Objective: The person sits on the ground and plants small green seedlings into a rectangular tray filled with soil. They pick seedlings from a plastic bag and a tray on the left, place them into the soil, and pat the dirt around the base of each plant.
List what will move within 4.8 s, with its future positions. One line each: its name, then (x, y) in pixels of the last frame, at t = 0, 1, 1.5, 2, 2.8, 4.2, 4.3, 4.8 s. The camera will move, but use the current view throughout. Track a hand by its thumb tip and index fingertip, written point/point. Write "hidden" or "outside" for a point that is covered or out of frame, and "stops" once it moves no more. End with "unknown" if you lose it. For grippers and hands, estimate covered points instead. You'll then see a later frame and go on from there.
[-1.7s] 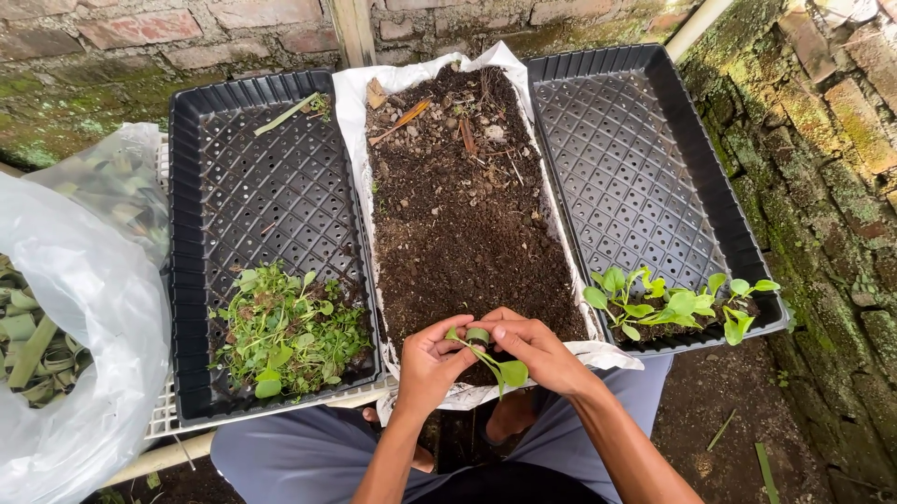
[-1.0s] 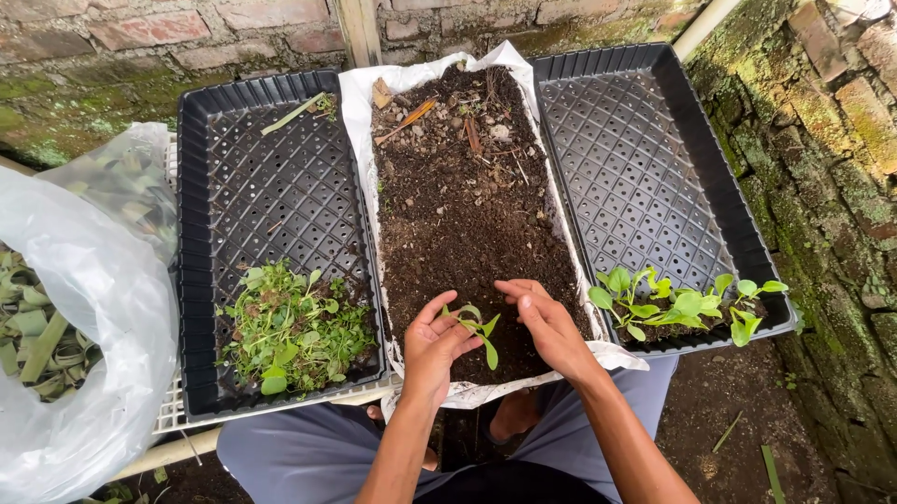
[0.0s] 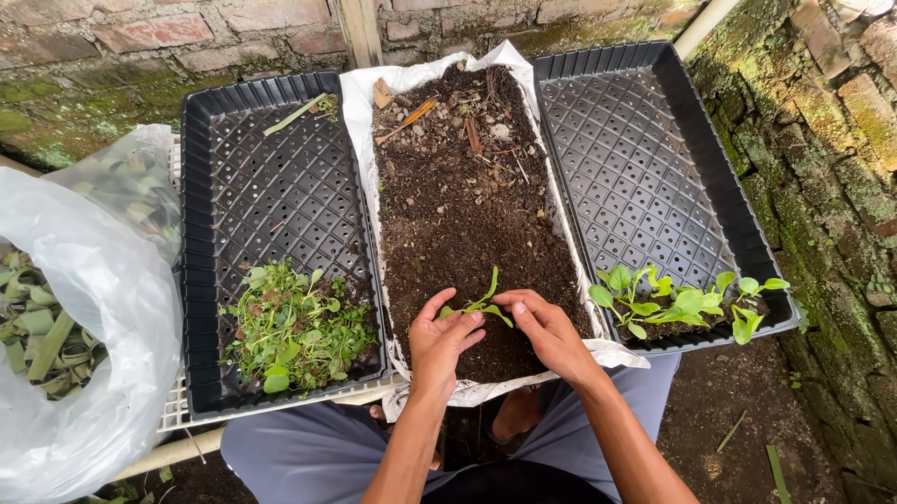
seedling with long light-green leaves: (482, 302) (497, 299) (522, 289) (690, 224) (689, 266) (692, 277) stops
left hand: (480, 317)/(453, 292) (494, 330)/(476, 302) (525, 328)/(523, 281) (549, 351)/(529, 293) (553, 373)/(533, 310) (467, 348)/(468, 315) (388, 341)/(385, 321) (17, 388)/(43, 376)
right hand: (519, 304)/(497, 302) (498, 340)/(489, 312) (526, 342)/(521, 314) (669, 258)/(670, 233) (692, 291)/(700, 297) (524, 342)/(516, 311) (525, 339)/(519, 312) (521, 335)/(515, 327)

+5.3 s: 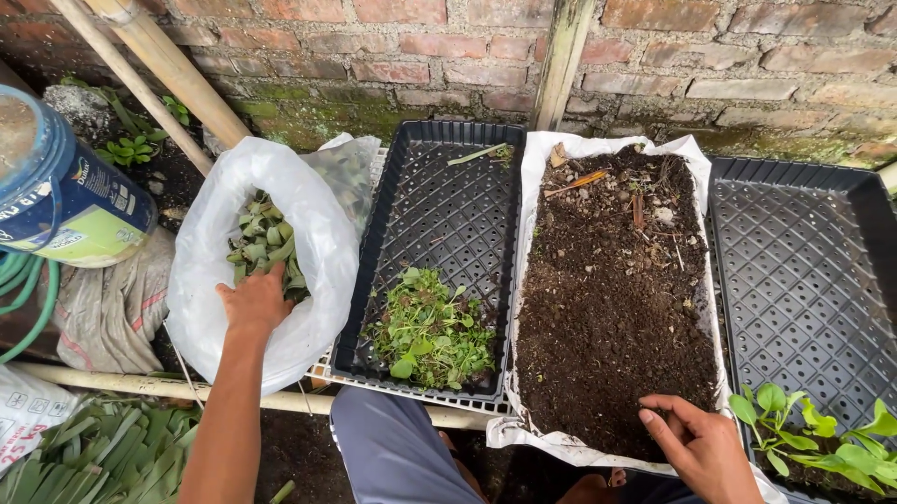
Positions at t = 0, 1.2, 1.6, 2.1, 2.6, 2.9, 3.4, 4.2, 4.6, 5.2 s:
small rolled-leaf ring pot: hidden hidden hidden hidden hidden hidden (226, 270) (663, 431) (603, 366) (602, 375)
left hand: (290, 304)/(277, 273) (260, 298)/(254, 303) (272, 281)/(278, 256) (228, 260)/(229, 249) (264, 304)/(256, 260) (276, 261)/(269, 273) (239, 258)/(238, 253) (547, 433)/(565, 426) (537, 436)/(551, 432) (532, 440)/(537, 435)
right hand: (650, 420)/(645, 408) (645, 427)/(641, 415) (648, 428)/(643, 414) (643, 429)/(640, 416) (640, 434)/(635, 422) (637, 438)/(635, 425) (633, 440)/(629, 426) (651, 449)/(653, 417) (597, 384)/(600, 359) (585, 384)/(602, 362)

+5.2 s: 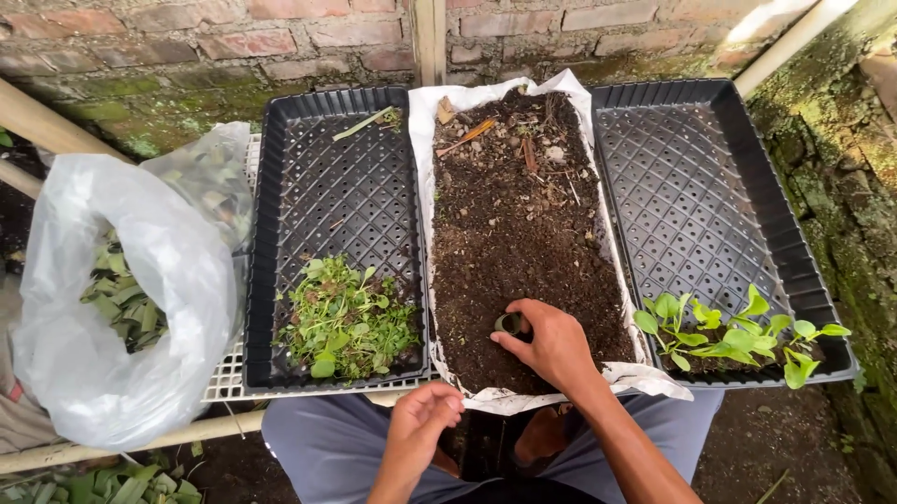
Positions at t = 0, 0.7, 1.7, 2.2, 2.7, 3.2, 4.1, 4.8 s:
small seedling with rounded green leaves: hidden hidden (309, 286) (285, 275) (467, 373) (445, 354) (497, 311) (484, 306)
left hand: (457, 403)/(462, 397) (328, 356)/(307, 339) (307, 292)/(300, 282) (297, 291)/(289, 283) (480, 385)/(483, 362) (464, 360)/(462, 346) (503, 308)/(510, 309) (491, 307)/(494, 308)
right hand: (499, 337)/(511, 312) (524, 359)/(531, 322) (527, 363)/(528, 335) (524, 366)/(524, 340) (503, 375)/(497, 366) (513, 362)/(513, 352) (533, 279)/(533, 267) (560, 260)/(539, 276)

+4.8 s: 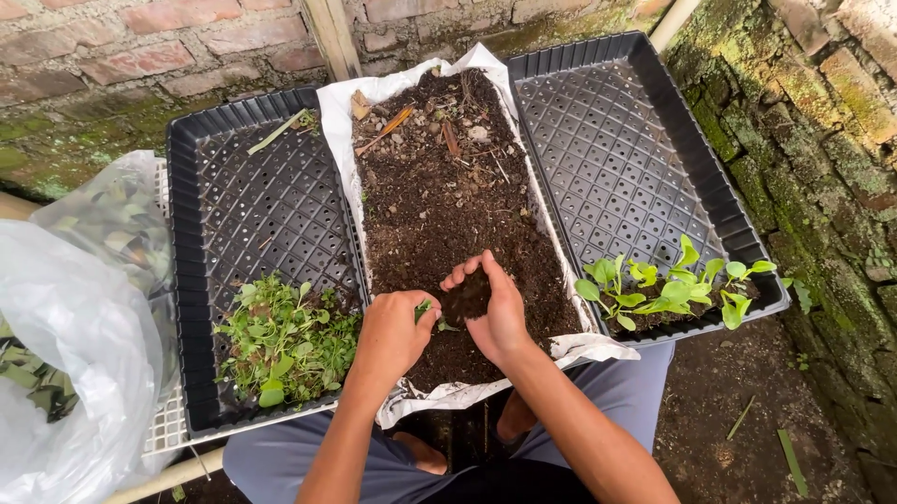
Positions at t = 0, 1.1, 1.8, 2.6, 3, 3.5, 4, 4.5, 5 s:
small seedling with rounded green leaves: (423, 309) (415, 308) (420, 301) (419, 300) (418, 301) (435, 296) (408, 301) (417, 291) (434, 292)
left hand: (429, 310)/(435, 310) (423, 311)/(425, 300) (424, 299)/(430, 291) (425, 299)/(430, 289) (423, 298)/(430, 289) (433, 299)/(438, 286) (438, 303)/(410, 266) (447, 332)/(431, 304) (446, 309)/(444, 299)
right hand: (492, 252)/(472, 271) (455, 319)/(437, 296) (477, 318)/(468, 309) (468, 329)/(444, 310) (469, 329)/(445, 314) (470, 329)/(446, 316) (469, 334)/(445, 319) (473, 333)/(473, 295) (477, 322)/(459, 293)

